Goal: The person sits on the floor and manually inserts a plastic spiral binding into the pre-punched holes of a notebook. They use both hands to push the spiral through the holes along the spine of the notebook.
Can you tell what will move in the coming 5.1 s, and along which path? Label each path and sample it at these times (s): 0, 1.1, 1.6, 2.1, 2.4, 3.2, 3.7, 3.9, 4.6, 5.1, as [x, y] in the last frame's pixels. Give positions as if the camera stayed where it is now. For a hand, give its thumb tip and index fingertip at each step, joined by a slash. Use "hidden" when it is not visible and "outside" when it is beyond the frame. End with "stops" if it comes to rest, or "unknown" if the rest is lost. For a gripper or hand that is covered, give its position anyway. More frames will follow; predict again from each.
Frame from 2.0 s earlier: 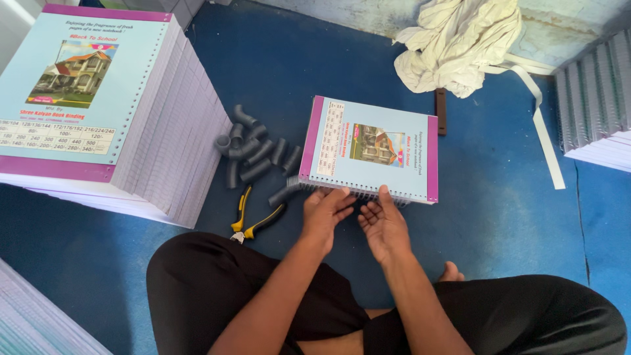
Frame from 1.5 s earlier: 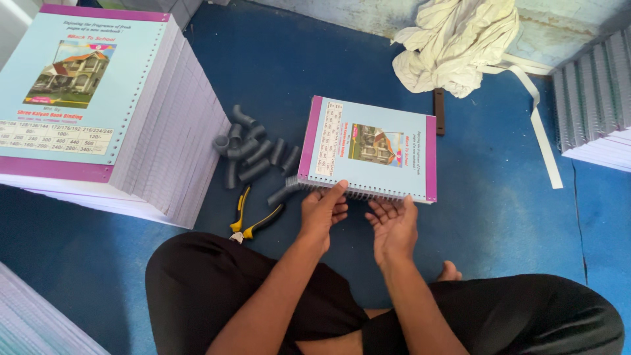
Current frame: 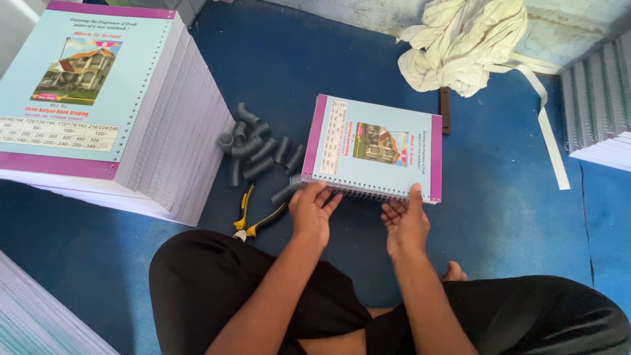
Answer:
left hand: [321, 182]/[321, 178] [346, 185]/[341, 186] [324, 179]/[324, 178] [327, 182]/[321, 184] [327, 174]/[322, 187] [322, 179]/[320, 181] [320, 170]/[317, 186] [318, 170]/[316, 186] [319, 172]/[321, 181] [334, 181]/[334, 178]
right hand: [418, 186]/[398, 197] [398, 187]/[384, 189] [388, 188]/[385, 193] [402, 182]/[380, 194] [394, 195]/[391, 191] [402, 181]/[389, 188] [400, 188]/[392, 193] [403, 189]/[391, 194] [419, 186]/[398, 197] [423, 189]/[399, 198]

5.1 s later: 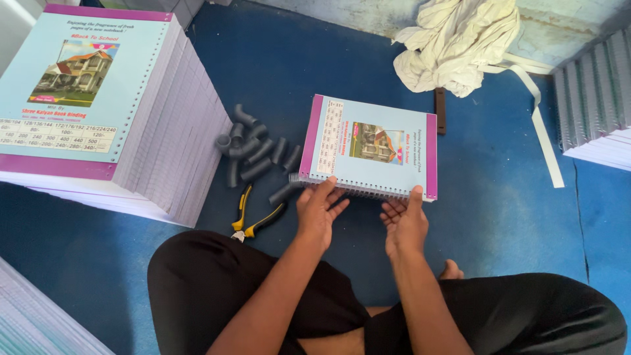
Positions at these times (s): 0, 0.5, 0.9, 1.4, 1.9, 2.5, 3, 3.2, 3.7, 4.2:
left hand: [332, 180]/[332, 177] [334, 173]/[329, 180] [352, 188]/[346, 181] [350, 177]/[343, 190] [320, 181]/[319, 179] [316, 168]/[325, 177] [350, 183]/[345, 187] [346, 180]/[342, 190] [340, 179]/[341, 186] [323, 178]/[322, 178]
right hand: [420, 188]/[397, 197] [399, 191]/[390, 187] [395, 186]/[389, 196] [383, 195]/[384, 188] [391, 183]/[383, 197] [388, 192]/[387, 192] [402, 185]/[385, 193] [411, 189]/[394, 190] [419, 184]/[395, 193] [422, 183]/[395, 197]

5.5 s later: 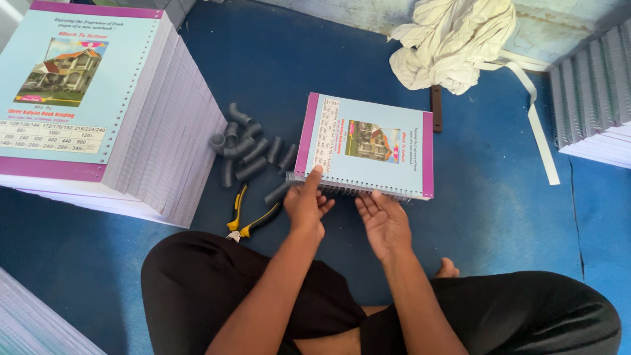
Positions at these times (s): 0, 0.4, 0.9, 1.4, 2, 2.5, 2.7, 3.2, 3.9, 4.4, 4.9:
left hand: [317, 169]/[315, 183] [307, 173]/[313, 172] [308, 164]/[306, 184] [329, 177]/[324, 176] [330, 172]/[327, 183] [312, 175]/[311, 181] [312, 170]/[311, 183] [313, 171]/[311, 185] [310, 174]/[310, 177] [325, 173]/[327, 176] [351, 183]/[344, 188]
right hand: [377, 191]/[377, 185] [382, 183]/[376, 194] [390, 192]/[388, 188] [391, 184]/[387, 192] [391, 192]/[386, 189] [411, 191]/[391, 194] [416, 195]/[395, 195] [419, 191]/[402, 190] [404, 190]/[389, 189] [388, 187]/[383, 193] [390, 188]/[384, 186]

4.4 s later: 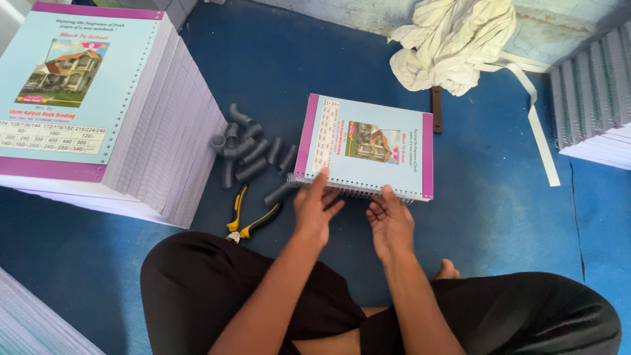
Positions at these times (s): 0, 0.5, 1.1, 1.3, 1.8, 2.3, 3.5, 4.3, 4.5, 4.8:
left hand: [324, 173]/[327, 177] [351, 183]/[344, 188] [313, 178]/[317, 176] [311, 179]/[311, 176] [306, 169]/[314, 176] [310, 176]/[310, 180] [304, 168]/[306, 185] [311, 172]/[318, 174] [326, 181]/[320, 175] [328, 171]/[322, 180]
right hand: [387, 187]/[383, 194] [390, 188]/[384, 187] [393, 183]/[387, 197] [394, 180]/[382, 197] [401, 192]/[398, 191] [411, 183]/[396, 192] [423, 195]/[402, 191] [425, 186]/[403, 199] [427, 184]/[400, 199] [396, 192]/[389, 188]

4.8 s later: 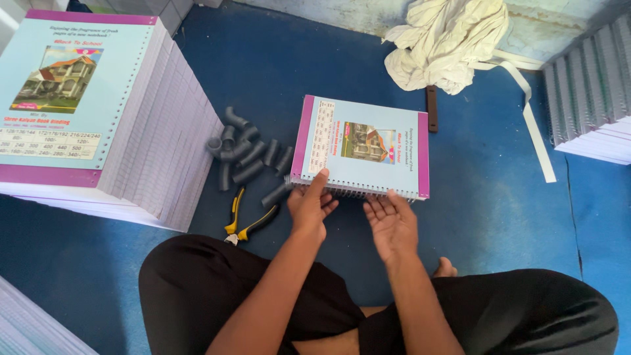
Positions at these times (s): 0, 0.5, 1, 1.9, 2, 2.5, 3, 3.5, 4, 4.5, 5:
left hand: [325, 173]/[320, 181] [348, 189]/[345, 185] [351, 182]/[344, 193] [313, 182]/[310, 179] [314, 177]/[310, 185] [311, 175]/[312, 181] [313, 175]/[310, 182] [313, 175]/[313, 180] [315, 173]/[312, 183] [308, 180]/[312, 176] [306, 173]/[307, 182]
right hand: [393, 192]/[386, 188] [392, 184]/[384, 197] [374, 194]/[373, 187] [389, 189]/[379, 188] [393, 192]/[387, 189] [398, 187]/[391, 194] [417, 194]/[401, 191] [422, 184]/[398, 197] [386, 191]/[380, 187] [389, 182]/[382, 196] [375, 188]/[364, 184]

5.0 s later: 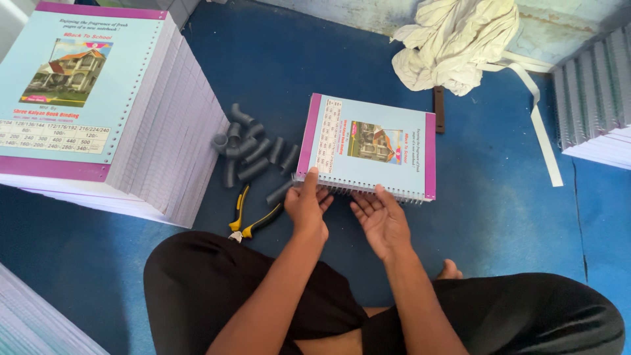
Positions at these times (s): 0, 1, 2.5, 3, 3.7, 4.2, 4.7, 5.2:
left hand: [312, 171]/[313, 180] [339, 181]/[333, 179] [308, 161]/[304, 171] [330, 183]/[323, 175] [332, 172]/[334, 175] [353, 181]/[342, 188] [312, 179]/[317, 175] [312, 164]/[305, 174]
right hand: [381, 187]/[370, 183] [376, 185]/[363, 188] [394, 194]/[398, 190] [402, 182]/[392, 194] [389, 186]/[386, 191] [380, 188]/[373, 184] [388, 184]/[380, 195] [383, 192]/[386, 188]

